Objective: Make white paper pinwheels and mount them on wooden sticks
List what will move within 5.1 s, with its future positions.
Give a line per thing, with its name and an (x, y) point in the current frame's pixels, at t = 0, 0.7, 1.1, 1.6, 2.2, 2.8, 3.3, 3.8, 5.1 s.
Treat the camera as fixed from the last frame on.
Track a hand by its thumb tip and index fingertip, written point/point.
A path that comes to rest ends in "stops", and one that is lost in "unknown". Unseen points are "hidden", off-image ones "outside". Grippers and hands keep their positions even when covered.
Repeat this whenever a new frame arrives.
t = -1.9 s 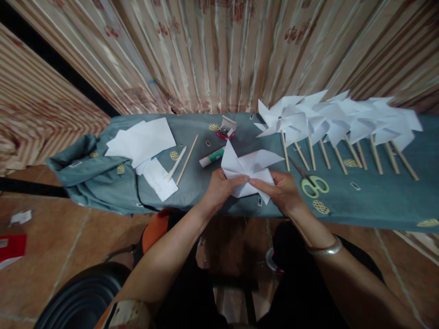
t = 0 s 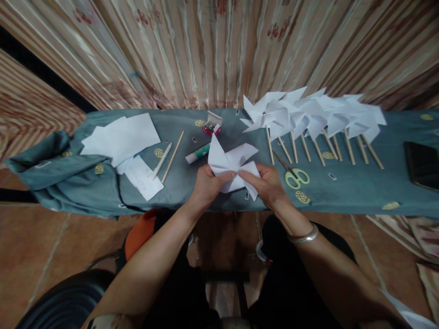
white paper pinwheel: (235, 170) (236, 170) (229, 168) (199, 154) (129, 135) (131, 133) (138, 135) (142, 135) (150, 135)
left hand: (238, 174)/(232, 167) (238, 174)/(232, 168) (232, 172)/(227, 166) (201, 155)/(197, 150) (132, 137)/(125, 132) (132, 134)/(126, 130) (137, 134)/(134, 131) (141, 135)/(138, 133) (149, 134)/(145, 130)
right hand: (238, 173)/(238, 176) (238, 173)/(239, 177) (232, 172)/(233, 174) (237, 154)/(232, 164) (218, 158)/(217, 162) (212, 133)/(208, 131) (207, 127)/(209, 126) (208, 126)/(209, 126) (218, 122)/(215, 128)

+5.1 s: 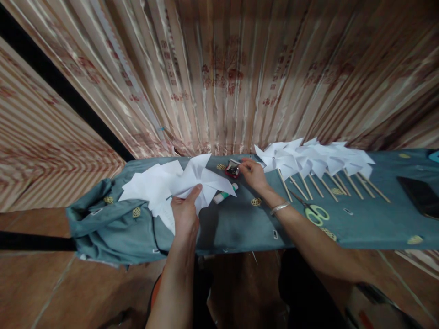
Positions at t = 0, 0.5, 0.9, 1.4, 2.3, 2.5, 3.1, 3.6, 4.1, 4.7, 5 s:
white paper pinwheel: (200, 184) (224, 187) (242, 189) (248, 189) (251, 182) (249, 181) (249, 186) (252, 188) (250, 188) (256, 190) (262, 192)
small metal thumbtack: hidden hidden hidden hidden hidden hidden hidden hidden hidden (279, 193) (267, 198)
left hand: (203, 184)/(195, 179) (227, 188)/(221, 185) (246, 190)/(239, 186) (251, 191)/(244, 186) (255, 183)/(247, 178) (254, 182)/(245, 175) (253, 188)/(246, 184) (254, 190)/(247, 186) (251, 190)/(245, 187) (258, 193)/(253, 189) (265, 196)/(260, 191)
right hand: (241, 167)/(238, 170) (262, 198)/(258, 198) (264, 197)/(258, 198) (263, 200)/(259, 199) (266, 200)/(260, 197) (267, 200)/(265, 204) (267, 205)/(260, 201) (267, 204)/(261, 200) (270, 206)/(264, 207) (280, 193)/(280, 193) (271, 201)/(271, 202)

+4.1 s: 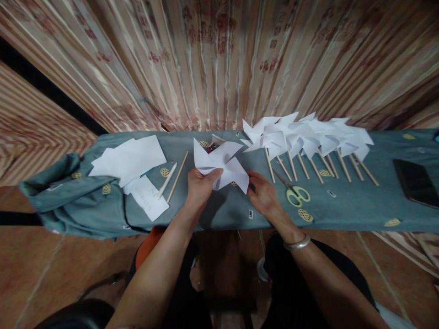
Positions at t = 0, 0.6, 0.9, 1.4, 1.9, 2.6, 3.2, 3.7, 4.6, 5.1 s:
white paper pinwheel: (223, 166) (231, 169) (236, 172) stops
small metal thumbtack: hidden (253, 172) (240, 178) (239, 179) (240, 179) (240, 180) (241, 180) (242, 180) (241, 179) hidden
left hand: (224, 169)/(219, 165) (232, 173)/(229, 168) (239, 176)/(236, 171) (240, 178)/(236, 173) (240, 179)/(237, 172) (240, 179)/(237, 172) (242, 180)/(239, 174) (244, 182)/(239, 175) (243, 181)/(239, 175) (247, 184)/(241, 177)
right hand: (248, 187)/(242, 187) (253, 172)/(255, 172) (243, 181)/(244, 183) (242, 181)/(243, 181) (241, 181)/(243, 182) (241, 181)/(243, 182) (242, 182)/(243, 182) (243, 181)/(243, 180) (243, 179)/(250, 170) (243, 180)/(243, 176)

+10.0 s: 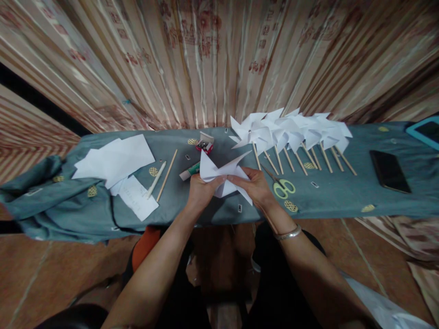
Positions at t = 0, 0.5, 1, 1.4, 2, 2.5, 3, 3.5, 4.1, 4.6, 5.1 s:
white paper pinwheel: (225, 175) (225, 176) (226, 176) (225, 175) (222, 176) (227, 174) (234, 171) (236, 174) (231, 201) (243, 203) (244, 209)
wooden stick: (167, 175) (167, 175) (167, 175) (167, 175) (167, 175) (167, 175) (166, 172) (178, 164) (219, 194) (223, 202) (232, 199)
left hand: (227, 177)/(221, 176) (226, 180)/(222, 176) (226, 181)/(221, 179) (226, 180)/(221, 178) (225, 181)/(222, 178) (223, 185)/(221, 176) (169, 171)/(173, 164) (179, 168)/(181, 162) (226, 195)/(225, 195) (227, 203)/(229, 201) (231, 207)/(230, 211)
right hand: (227, 177)/(226, 176) (227, 180)/(227, 177) (227, 180)/(227, 179) (228, 179)/(228, 178) (225, 180)/(226, 180) (230, 177)/(230, 176) (240, 173)/(240, 171) (242, 178)/(241, 174) (238, 197)/(233, 197) (251, 199)/(242, 197) (251, 206)/(242, 198)

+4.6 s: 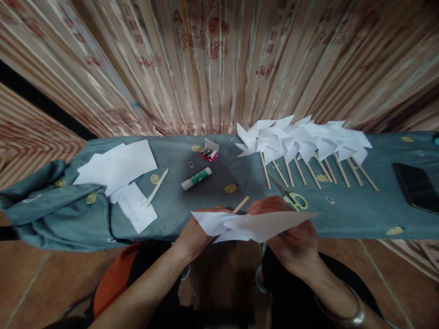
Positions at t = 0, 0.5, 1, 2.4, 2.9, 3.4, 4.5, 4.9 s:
white paper pinwheel: (250, 225) (251, 233) (253, 236) (243, 205) (237, 207) (227, 219) (233, 223) (233, 223)
wooden stick: (227, 220) (237, 217) (237, 218) (216, 239) (222, 256) (223, 281) (235, 278) (234, 276)
left hand: (232, 222)/(234, 218) (237, 227)/(235, 231) (234, 224)/(234, 227) (235, 222)/(237, 220) (240, 231)/(238, 224) (236, 248)/(232, 243) (240, 246)/(236, 244) (240, 243)/(236, 243)
right hand: (260, 221)/(250, 218) (259, 228)/(250, 219) (259, 228)/(250, 220) (246, 206)/(246, 207) (241, 210)/(242, 206) (229, 220)/(231, 217) (237, 221)/(235, 215) (235, 224)/(236, 217)

